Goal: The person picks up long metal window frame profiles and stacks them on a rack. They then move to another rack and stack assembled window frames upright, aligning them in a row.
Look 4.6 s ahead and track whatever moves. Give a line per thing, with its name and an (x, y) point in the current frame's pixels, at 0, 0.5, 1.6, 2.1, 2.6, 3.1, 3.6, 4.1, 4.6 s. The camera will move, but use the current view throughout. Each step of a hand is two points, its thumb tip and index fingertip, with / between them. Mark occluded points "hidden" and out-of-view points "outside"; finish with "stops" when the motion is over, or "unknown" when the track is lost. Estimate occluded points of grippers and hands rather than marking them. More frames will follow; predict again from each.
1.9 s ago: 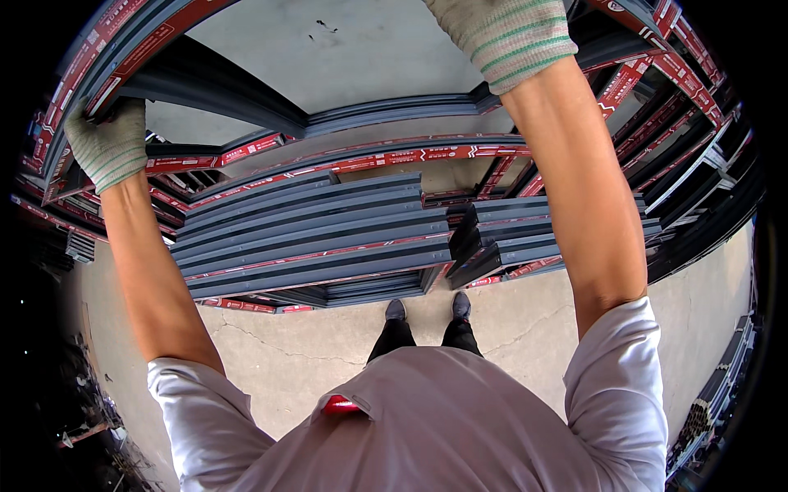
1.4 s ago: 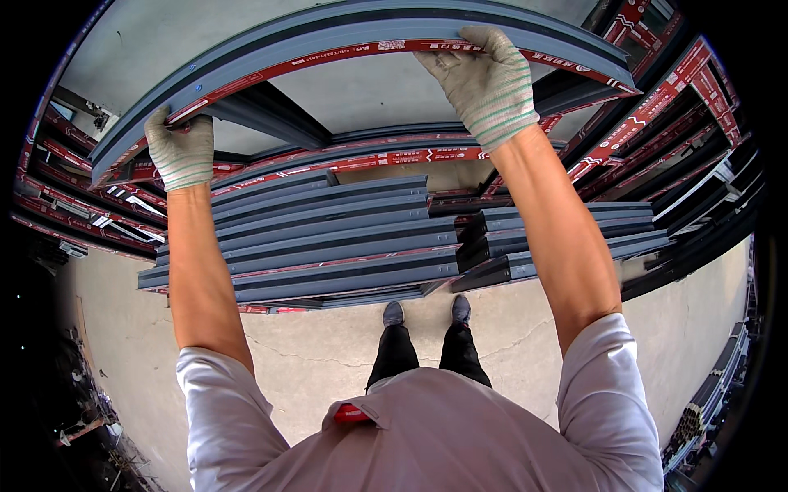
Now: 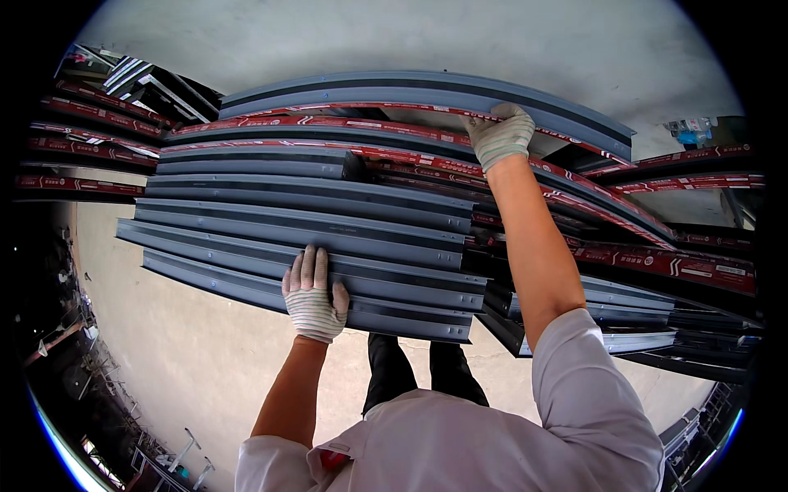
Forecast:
small dark gray window frame with red tape: (425, 93) (432, 100) (446, 79) (454, 57) stops
right hand: (498, 105)/(488, 101) (525, 122)/(521, 122) (470, 99)/(469, 101) (450, 84)/(449, 89) (439, 225)/(437, 211) (534, 327)/(547, 311) (552, 329)/(558, 318) stops

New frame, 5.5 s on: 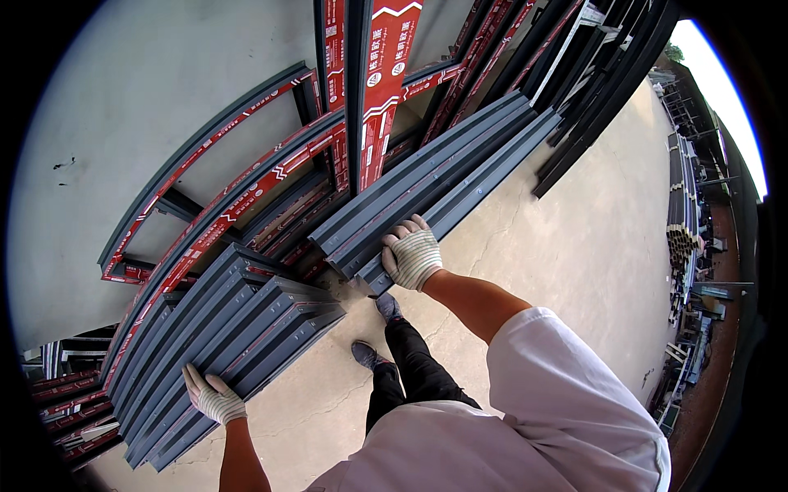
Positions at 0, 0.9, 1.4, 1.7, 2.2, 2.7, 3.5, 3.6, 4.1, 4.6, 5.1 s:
left hand: (208, 375)/(187, 366) (206, 375)/(188, 366) (207, 375)/(188, 367) (208, 376)/(188, 367) (211, 375)/(189, 367) (211, 374)/(189, 367) (365, 379)/(347, 375) (366, 391)/(355, 387) (324, 419)/(314, 407) (521, 419)/(517, 411) (569, 358)/(562, 357)
right hand: (390, 252)/(391, 242) (391, 253)/(392, 243) (393, 255)/(396, 245) (389, 250)/(392, 241) (392, 245)/(389, 235) (396, 234)/(396, 224) (388, 235)/(393, 229) (386, 241)/(386, 230) (414, 324)/(417, 319) (384, 440)/(381, 432) (463, 363)/(459, 355)

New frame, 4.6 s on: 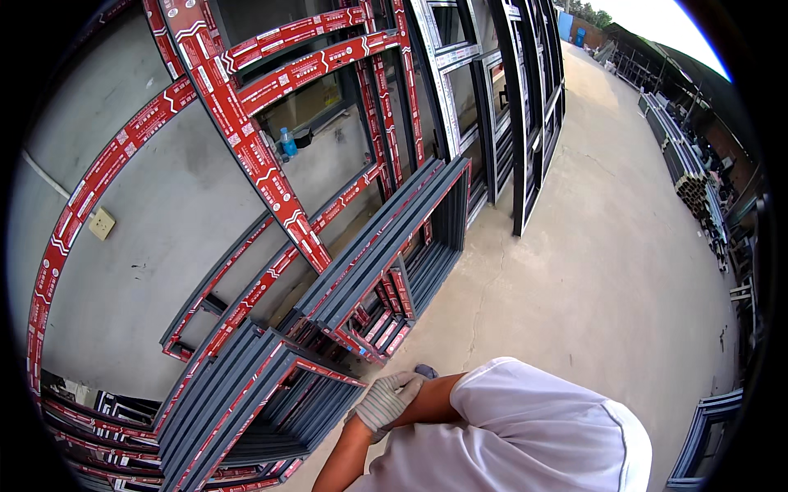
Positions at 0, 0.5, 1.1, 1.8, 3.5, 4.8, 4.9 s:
left hand: (420, 383)/(426, 382) (464, 327)/(461, 330) (694, 152)/(679, 140) (664, 99)/(656, 89) (567, 186)/(563, 190) (552, 164)/(551, 168) (551, 166)/(550, 170)
right hand: (357, 444)/(357, 440) (416, 374)/(414, 370) (586, 346)/(582, 347) (611, 289)/(606, 291) (627, 224)/(626, 226) (572, 115)/(571, 118) (567, 99)/(566, 102)

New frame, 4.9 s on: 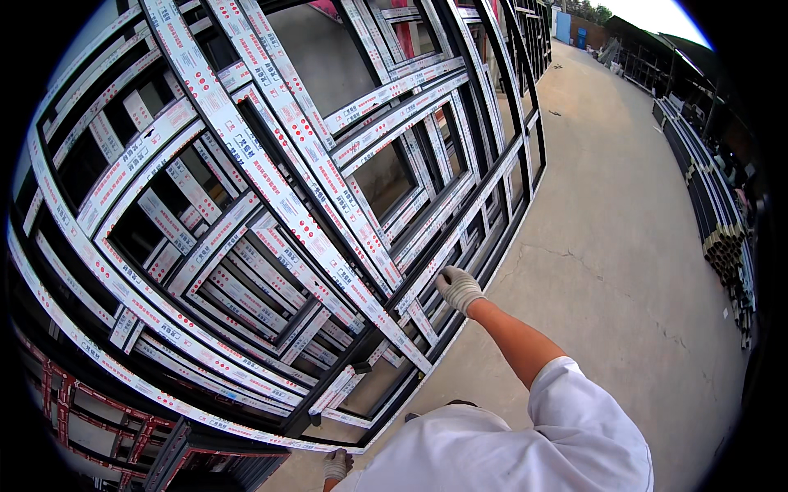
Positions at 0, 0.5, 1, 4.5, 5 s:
left hand: (341, 449)/(342, 451) (349, 470)/(352, 471) (410, 462)/(416, 462) (386, 445)/(391, 445) (390, 441)/(393, 442)
right hand: (438, 278)/(441, 278) (258, 180)/(276, 144) (239, 166)/(258, 134) unknown

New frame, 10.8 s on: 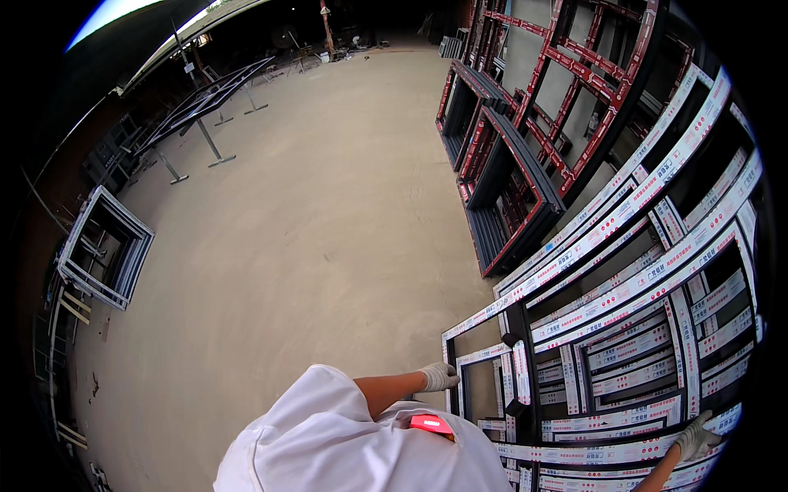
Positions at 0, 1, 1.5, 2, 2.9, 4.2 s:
left hand: (459, 380)/(455, 381) (513, 462)/(501, 465) (479, 473)/(469, 472) (478, 443)/(471, 442) outside unknown

